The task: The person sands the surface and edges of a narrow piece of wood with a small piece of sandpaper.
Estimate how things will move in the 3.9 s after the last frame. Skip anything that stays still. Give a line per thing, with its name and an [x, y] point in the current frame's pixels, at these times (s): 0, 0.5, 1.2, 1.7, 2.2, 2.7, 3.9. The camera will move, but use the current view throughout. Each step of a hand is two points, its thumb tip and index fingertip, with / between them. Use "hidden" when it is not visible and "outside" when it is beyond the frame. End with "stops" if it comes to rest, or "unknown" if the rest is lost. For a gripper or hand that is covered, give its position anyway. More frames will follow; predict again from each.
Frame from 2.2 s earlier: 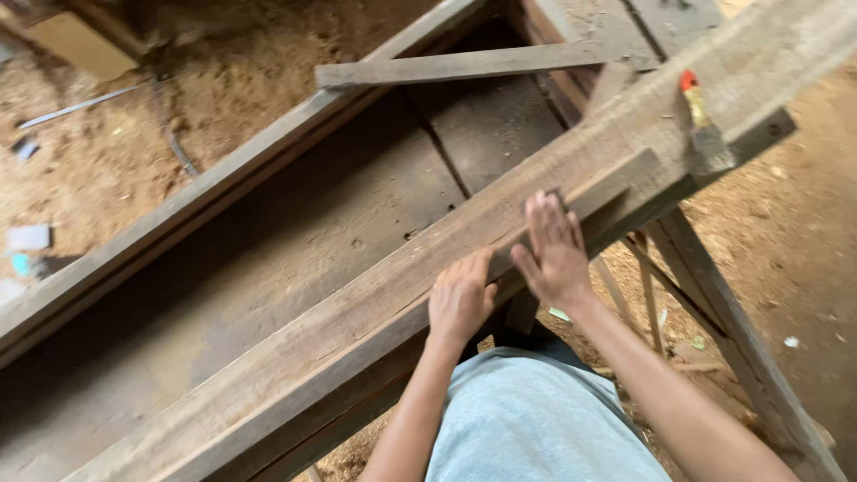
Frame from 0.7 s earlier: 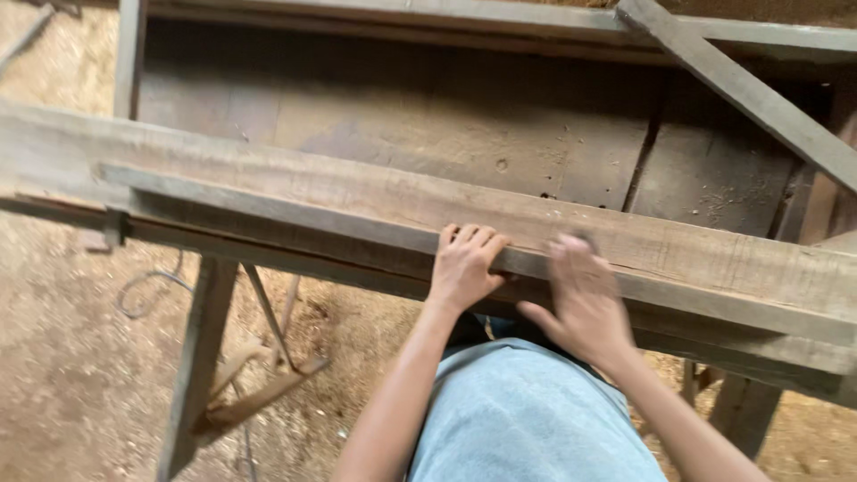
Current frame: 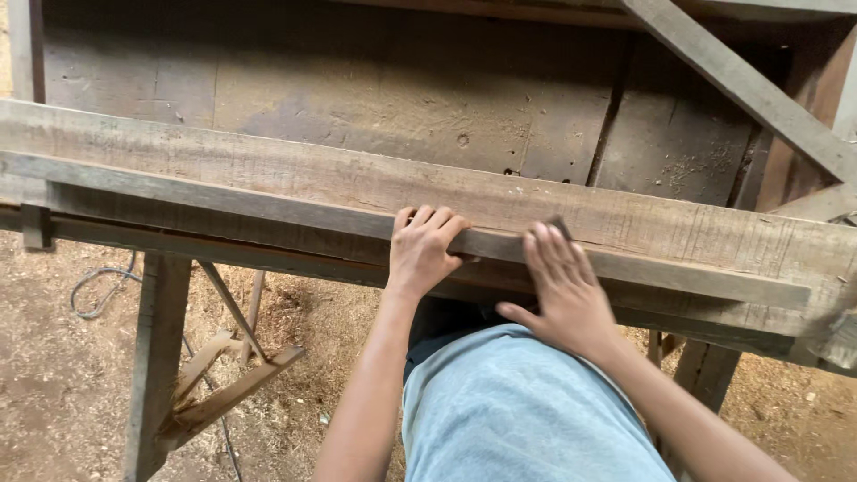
small dark sandpaper piece: [550, 234] [508, 221] [530, 231] [471, 229] [540, 238] [483, 239] [465, 220]
left hand: [457, 254]/[463, 225] [458, 248]/[465, 226] [443, 263]/[448, 220] [414, 259]/[426, 226] [416, 261]/[424, 229] [419, 262]/[430, 227] [385, 256]/[359, 193]
right hand: [486, 306]/[518, 226] [476, 301]/[507, 225] [462, 288]/[512, 223] [433, 272]/[474, 225] [460, 256]/[511, 221] [446, 266]/[494, 226] [434, 280]/[455, 216]

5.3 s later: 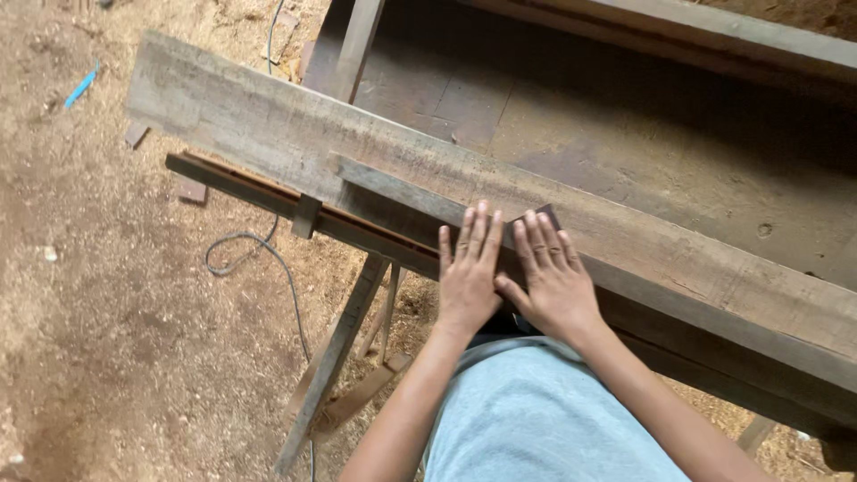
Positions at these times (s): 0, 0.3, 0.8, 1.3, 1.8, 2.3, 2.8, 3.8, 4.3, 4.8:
narrow wooden strip: [683, 307] [675, 306] [654, 292] [657, 293] [622, 279] [620, 274] [672, 297] [714, 312] [720, 327] [769, 326]
small dark sandpaper piece: [534, 225] [532, 222] [459, 192] [484, 209] [395, 179] [377, 168] [510, 222] [625, 274] [650, 280] [789, 313]
left hand: [502, 270]/[497, 211] [468, 256]/[458, 183] [427, 242]/[426, 169] [426, 242]/[431, 190] [394, 220]/[366, 154] [327, 182]/[327, 145] [483, 213]/[487, 203] [535, 267]/[543, 238] [556, 286]/[583, 253] [571, 270]/[572, 230]
right hand: [517, 290]/[544, 231] [490, 280]/[520, 219] [436, 266]/[461, 204] [431, 270]/[462, 206] [361, 236]/[378, 176] [358, 230]/[374, 178] [471, 281]/[512, 228] [566, 285]/[627, 263] [587, 300]/[646, 264] [704, 305]/[760, 279]

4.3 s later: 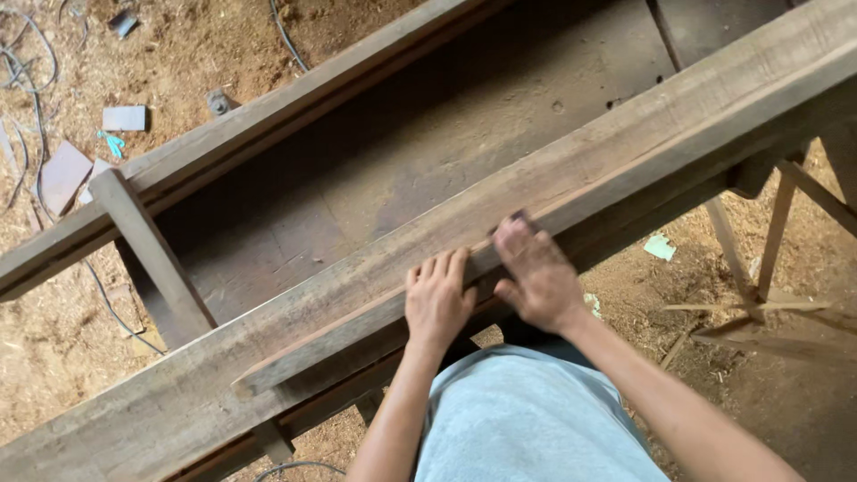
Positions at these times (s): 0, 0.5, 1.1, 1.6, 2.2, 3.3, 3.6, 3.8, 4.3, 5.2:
narrow wooden strip: [583, 204] [606, 171] [607, 153] [583, 156] [590, 164] [610, 185] [604, 185] [595, 197] [596, 202] [601, 192]
small dark sandpaper piece: [512, 228] [599, 161] [550, 174] [519, 187] [553, 182] [668, 139] [654, 148] [708, 117] [715, 119] [805, 58]
left hand: [473, 287]/[462, 249] [467, 269]/[439, 244] [468, 256]/[429, 237] [467, 254]/[439, 235] [486, 256]/[447, 235] [544, 230]/[539, 206] [587, 225]/[588, 175] [637, 203]/[633, 155] [661, 189]/[650, 151] [712, 138]/[724, 108]
right hand: [494, 281]/[499, 221] [554, 209]/[565, 157] [526, 232]/[533, 166] [480, 230]/[496, 177] [496, 216]/[524, 156] [620, 171]/[632, 123] [626, 190]/[624, 136] [676, 158]/[674, 113] [704, 161]/[696, 118] [781, 117]/[772, 64]

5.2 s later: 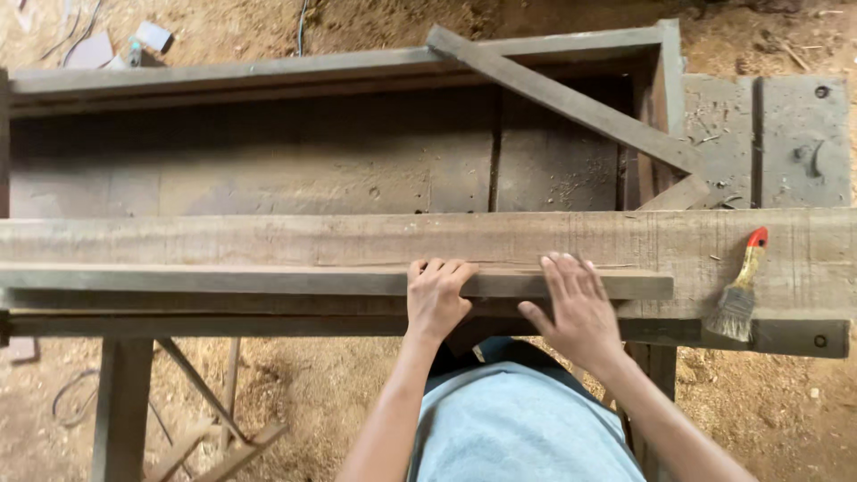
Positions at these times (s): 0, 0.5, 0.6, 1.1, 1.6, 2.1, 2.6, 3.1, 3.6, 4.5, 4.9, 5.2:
narrow wooden strip: [315, 281] [316, 288] [316, 289] [312, 285] [345, 279] [332, 276] [324, 276] [304, 277] [268, 277] [224, 279] [160, 272] [122, 272]
small dark sandpaper piece: [565, 265] [532, 269] [520, 272] [575, 270] [533, 254] [512, 253] [396, 257] [362, 254] [270, 259] [153, 259] [58, 257] [53, 258]
left hand: [458, 290]/[474, 270] [452, 300]/[472, 277] [453, 300]/[472, 277] [453, 293]/[476, 274] [455, 290]/[467, 267] [454, 303]/[441, 248] [372, 307]/[364, 251] [318, 304]/[278, 253] [248, 299]/[204, 247] [135, 311]/[94, 260] [40, 306]/[3, 254] [35, 302]/[3, 251]
right hand: [520, 303]/[546, 255] [508, 328]/[521, 272] [500, 332]/[510, 274] [537, 326]/[565, 266] [511, 316]/[526, 254] [479, 306]/[487, 249] [387, 324]/[391, 255] [354, 329]/[351, 253] [263, 329]/[258, 265] [147, 329]/[140, 266] [49, 325]/[44, 265] [42, 329]/[48, 265]

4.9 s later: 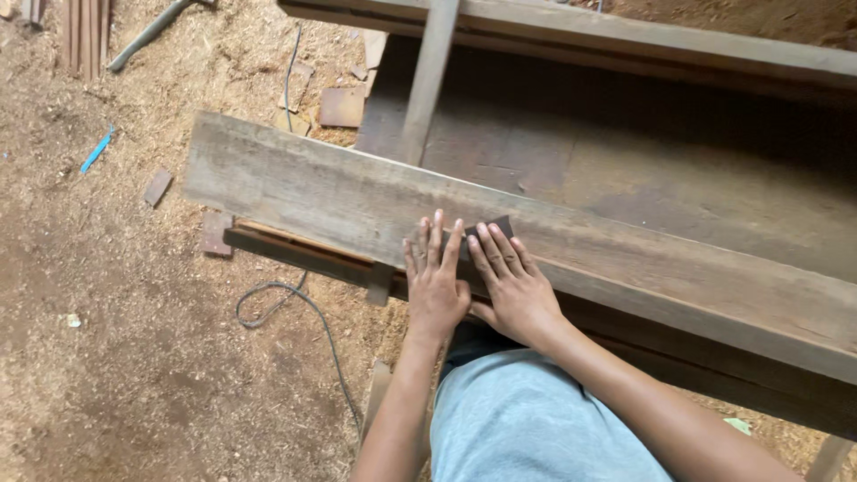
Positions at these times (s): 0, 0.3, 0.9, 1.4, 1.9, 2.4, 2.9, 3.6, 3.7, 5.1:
narrow wooden strip: [763, 335] [735, 327] [733, 322] [755, 332] [735, 327] [727, 325] [722, 326] [732, 325] stops
small dark sandpaper piece: [491, 233] [485, 232] [511, 251] [520, 256] [496, 242] [470, 236] [490, 245] [504, 233] [517, 238] [559, 250]
left hand: [456, 280]/[457, 221] [446, 273]/[443, 212] [439, 243]/[437, 210] [435, 241]/[439, 212] [437, 236]/[439, 210] [421, 230]/[434, 206] [428, 229]/[441, 210] [435, 230]/[444, 213] [436, 229]/[445, 214] [499, 238]/[494, 238]
right hand: [467, 306]/[476, 238] [463, 310]/[476, 238] [471, 325]/[486, 251] [484, 333]/[506, 262] [447, 284]/[462, 237] [442, 282]/[444, 234] [446, 293]/[457, 238] [460, 302]/[477, 239] [463, 288]/[490, 227] [522, 308]/[544, 253]

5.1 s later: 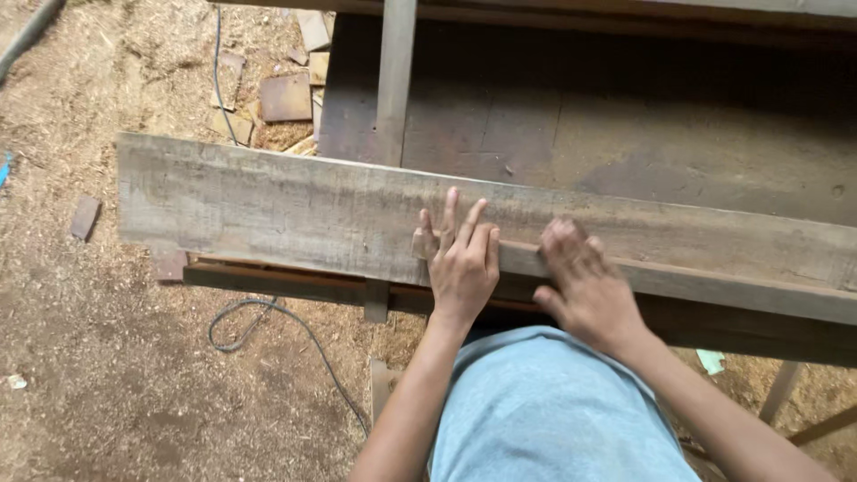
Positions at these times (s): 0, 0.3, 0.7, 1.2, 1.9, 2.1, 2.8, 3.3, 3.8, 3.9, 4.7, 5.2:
narrow wooden strip: [770, 295] [774, 297] [787, 296] [818, 306] [841, 310] [836, 316] [849, 313] outside outside [855, 315] stops
small dark sandpaper piece: [565, 234] [560, 261] [594, 236] [631, 253] [625, 277] [652, 277] [706, 287] [710, 285] [841, 297] [800, 291] [853, 302] [808, 295]
left hand: [497, 230]/[490, 229] [509, 232]/[501, 237] [510, 233]/[500, 238] [547, 233]/[535, 238] [580, 278]/[573, 257] [591, 284]/[587, 261] [623, 280]/[619, 264] [674, 285]/[664, 269] [735, 295]/[716, 279] [740, 290]/[714, 281] [738, 277]/[705, 278] [733, 274]/[704, 275]
right hand: [534, 302]/[547, 238] [540, 311]/[555, 245] [557, 287]/[577, 231] [582, 292]/[614, 243] [587, 313]/[619, 262] [609, 310]/[651, 263] [643, 310]/[691, 262] [667, 313]/[713, 266] [770, 309]/[817, 275] [751, 325]/[796, 273] [773, 308]/[828, 277] [752, 332]/[799, 281]

